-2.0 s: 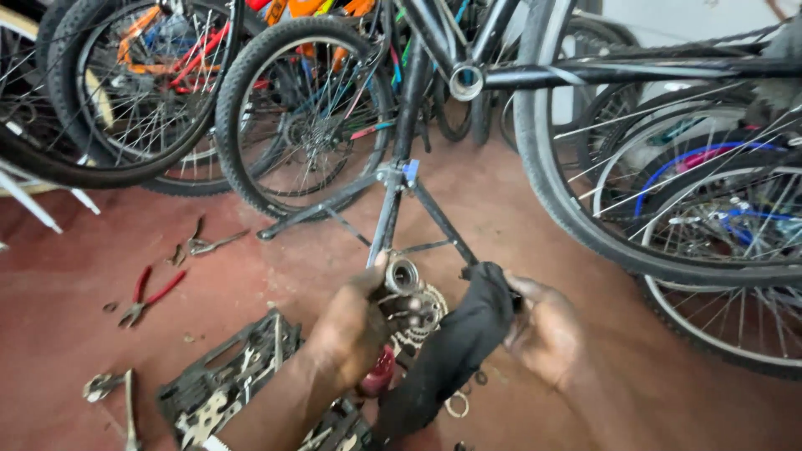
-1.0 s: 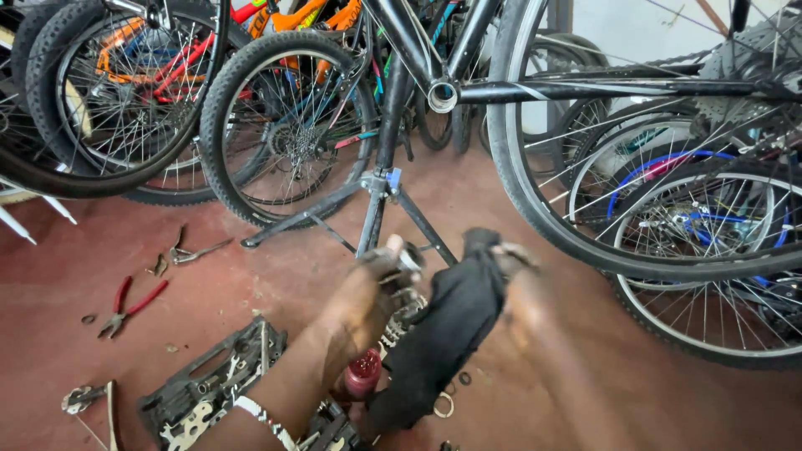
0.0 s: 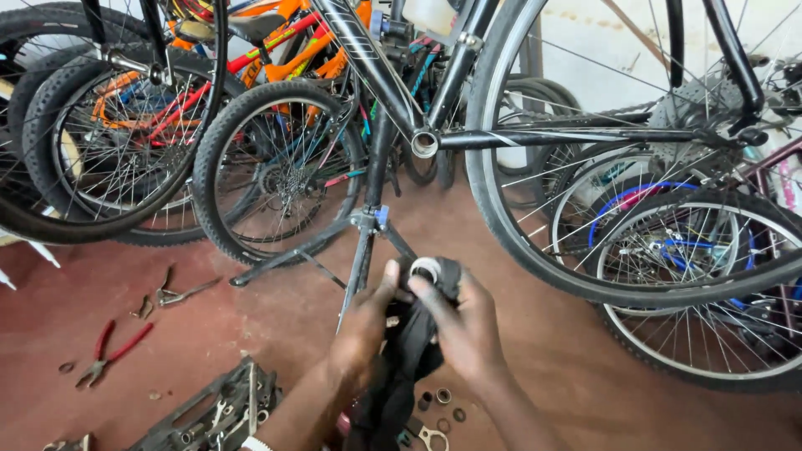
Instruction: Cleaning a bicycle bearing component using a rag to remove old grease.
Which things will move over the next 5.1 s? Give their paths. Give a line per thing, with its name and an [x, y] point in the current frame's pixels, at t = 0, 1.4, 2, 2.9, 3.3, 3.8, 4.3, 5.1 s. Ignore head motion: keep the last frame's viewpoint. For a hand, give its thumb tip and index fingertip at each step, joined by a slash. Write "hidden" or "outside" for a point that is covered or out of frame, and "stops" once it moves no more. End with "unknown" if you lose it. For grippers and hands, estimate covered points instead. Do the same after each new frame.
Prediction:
silver metal bearing cup: [425, 271] [446, 257] [427, 274] [415, 266] [413, 271] [415, 276] [385, 261] [413, 273]
black rag: [403, 351] [402, 339] [416, 361] [417, 346] [411, 348] [413, 350] [426, 349] [399, 371]
left hand: [400, 263]/[429, 285] [409, 293]/[414, 276] [415, 270]/[432, 252] [398, 262]/[404, 260] [404, 277]/[402, 283] [409, 281]/[409, 278] [373, 254]/[381, 251] [408, 267]/[395, 278]
right hand: [415, 282]/[417, 272] [446, 264]/[443, 254] [443, 273]/[419, 273] [438, 278]/[442, 264] [412, 290]/[411, 278] [410, 297]/[403, 300] [439, 272]/[433, 287] [418, 293]/[411, 292]

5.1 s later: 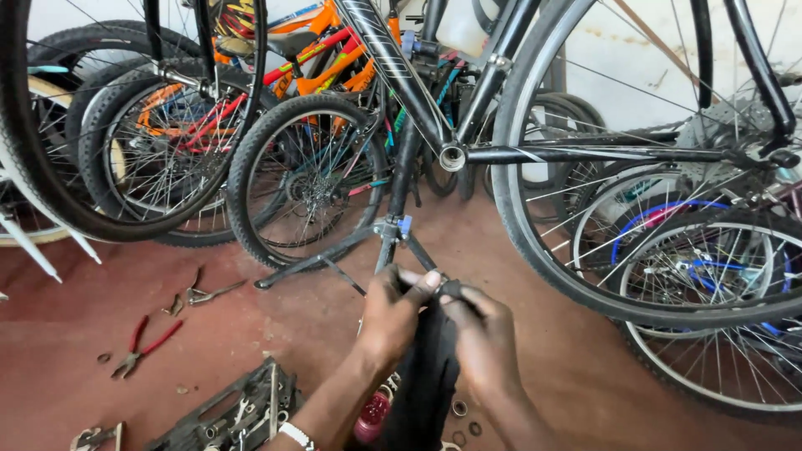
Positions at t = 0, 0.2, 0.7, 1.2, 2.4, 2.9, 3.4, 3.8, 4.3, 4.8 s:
silver metal bearing cup: [440, 279] [433, 277] [429, 264] [430, 268] [425, 265] [428, 269] [431, 272] [430, 279] hidden hidden
black rag: [426, 372] [417, 383] [411, 387] [423, 365] [428, 317] [426, 314] [438, 316] [426, 316] [436, 313] [442, 315]
left hand: [436, 273]/[423, 283] [426, 265]/[420, 279] [418, 259]/[415, 278] [419, 266]/[412, 281] [419, 268]/[417, 277] [422, 269]/[414, 281] [424, 274]/[417, 285] [419, 277]/[409, 291] [427, 286]/[415, 298] [426, 270]/[433, 273]
right hand: [445, 298]/[438, 297] [444, 310]/[434, 284] [438, 316]/[433, 280] [443, 299]/[437, 286] [435, 298]/[436, 281] [439, 311]/[425, 265] [444, 292]/[435, 278] [438, 313]/[430, 293] [427, 292]/[418, 294] [437, 288]/[430, 275]

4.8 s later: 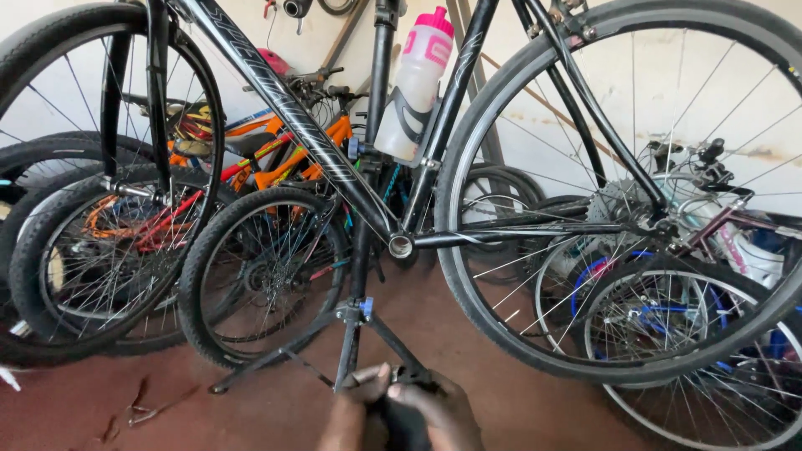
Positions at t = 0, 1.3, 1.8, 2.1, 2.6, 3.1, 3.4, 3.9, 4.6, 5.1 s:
silver metal bearing cup: hidden [454, 350] hidden hidden hidden hidden [395, 395] [405, 374] hidden hidden
black rag: [403, 413] [415, 442] [387, 446] [399, 446] outside outside outside outside outside outside
left hand: [385, 365]/[392, 367] [404, 397]/[380, 416] [407, 374]/[405, 359] [399, 365]/[401, 364] [366, 369]/[374, 362] [409, 377]/[417, 383] [405, 365]/[405, 386] [422, 380]/[420, 386] [377, 356]/[411, 375] [387, 359]/[420, 377]
right hand: [395, 385]/[389, 371] [460, 356]/[457, 348] [399, 362]/[393, 361] [406, 378]/[393, 385] [376, 396]/[370, 393] [404, 377]/[406, 373] [393, 406]/[396, 380] [436, 356]/[419, 374] [395, 388]/[395, 383] [411, 379]/[404, 373]

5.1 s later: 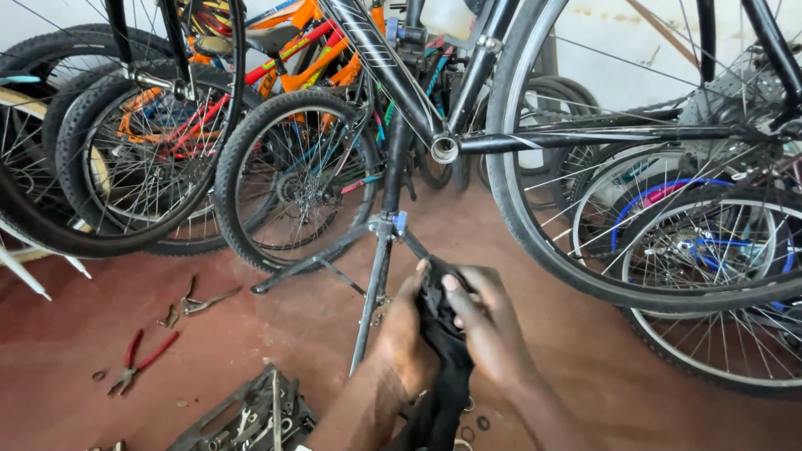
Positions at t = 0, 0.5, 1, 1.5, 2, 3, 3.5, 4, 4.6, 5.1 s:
silver metal bearing cup: hidden [450, 284] [457, 276] [463, 290] [470, 284] [484, 272] [475, 266] [458, 261] [439, 255] [451, 281]
black rag: [441, 351] [449, 355] [442, 356] [426, 363] [435, 353] [428, 327] [446, 337] [433, 353] [470, 329] [451, 332]
left hand: [427, 261]/[463, 280] [423, 258]/[466, 273] [446, 278]/[451, 278] [430, 269]/[430, 270] [456, 285]/[455, 272] [450, 278]/[441, 275] [439, 289]/[435, 274] [436, 273]/[449, 270] [423, 261]/[426, 252] [432, 255]/[442, 273]
right hand: [453, 282]/[444, 276] [474, 281]/[466, 280] [453, 289]/[446, 259] [450, 305]/[456, 271] [462, 278]/[460, 301] [466, 287]/[478, 250] [465, 281]/[474, 248] [446, 311]/[452, 254] [464, 283]/[467, 272] [430, 300]/[443, 261]

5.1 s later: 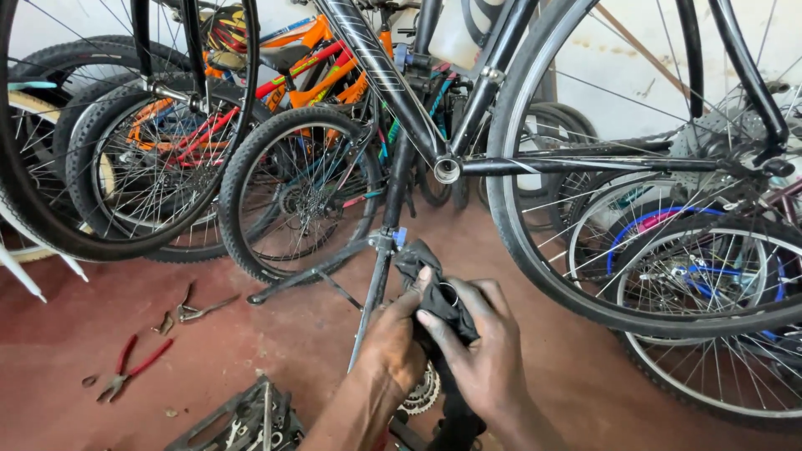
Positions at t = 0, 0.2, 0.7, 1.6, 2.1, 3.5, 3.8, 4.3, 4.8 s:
silver metal bearing cup: [447, 294] [449, 294] [446, 298] [440, 306] [477, 279] [449, 276] [442, 275] [441, 290] [464, 275]
black rag: [446, 345] [448, 351] [447, 349] [426, 348] [433, 351] [433, 383] [435, 384] [482, 378] [494, 381]
left hand: [430, 269]/[439, 287] [428, 285]/[440, 284] [436, 287]/[445, 288] [416, 286]/[410, 299] [432, 320]/[440, 317] [466, 294]/[446, 267] [465, 289]/[428, 268] [466, 304]/[444, 295] [464, 296]/[463, 276]
right hand: [427, 312]/[441, 275] [431, 311]/[444, 273] [444, 308]/[439, 280] [447, 296]/[437, 289] [498, 270]/[474, 254] [429, 358]/[413, 338] [438, 337]/[424, 336] [465, 291]/[471, 284] [509, 271]/[490, 270]

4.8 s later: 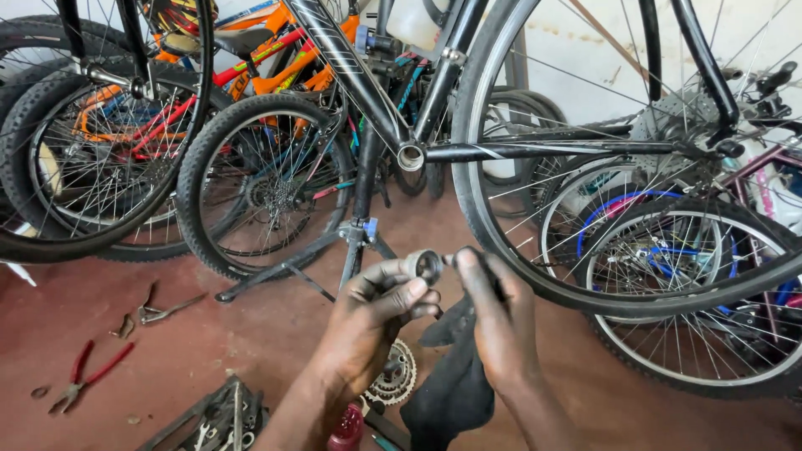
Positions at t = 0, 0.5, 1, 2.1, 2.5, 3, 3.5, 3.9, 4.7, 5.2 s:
silver metal bearing cup: [424, 267] [424, 271] [422, 276] [419, 284] [419, 284] [424, 286] [417, 273] [414, 271] [424, 284] [420, 284]
black rag: [454, 376] [443, 384] [447, 395] [415, 408] [423, 415] [420, 413] [431, 399] [435, 392] [423, 404] [425, 390]
left hand: [423, 289]/[423, 269] [413, 278]/[431, 268] [408, 275]/[430, 274] [410, 270]/[426, 277] [415, 270]/[432, 277] [412, 270]/[431, 279] [394, 261]/[425, 272] [397, 263]/[418, 266] [411, 275]/[424, 299] [406, 274]/[422, 288]
right hand: [468, 261]/[450, 261] [450, 267]/[445, 247] [445, 269]/[445, 266] [427, 275]/[432, 271] [423, 280]/[430, 278] [435, 278]/[443, 277] [445, 270]/[449, 255] [442, 268]/[442, 260] [439, 279]/[443, 282] [438, 289]/[446, 307]

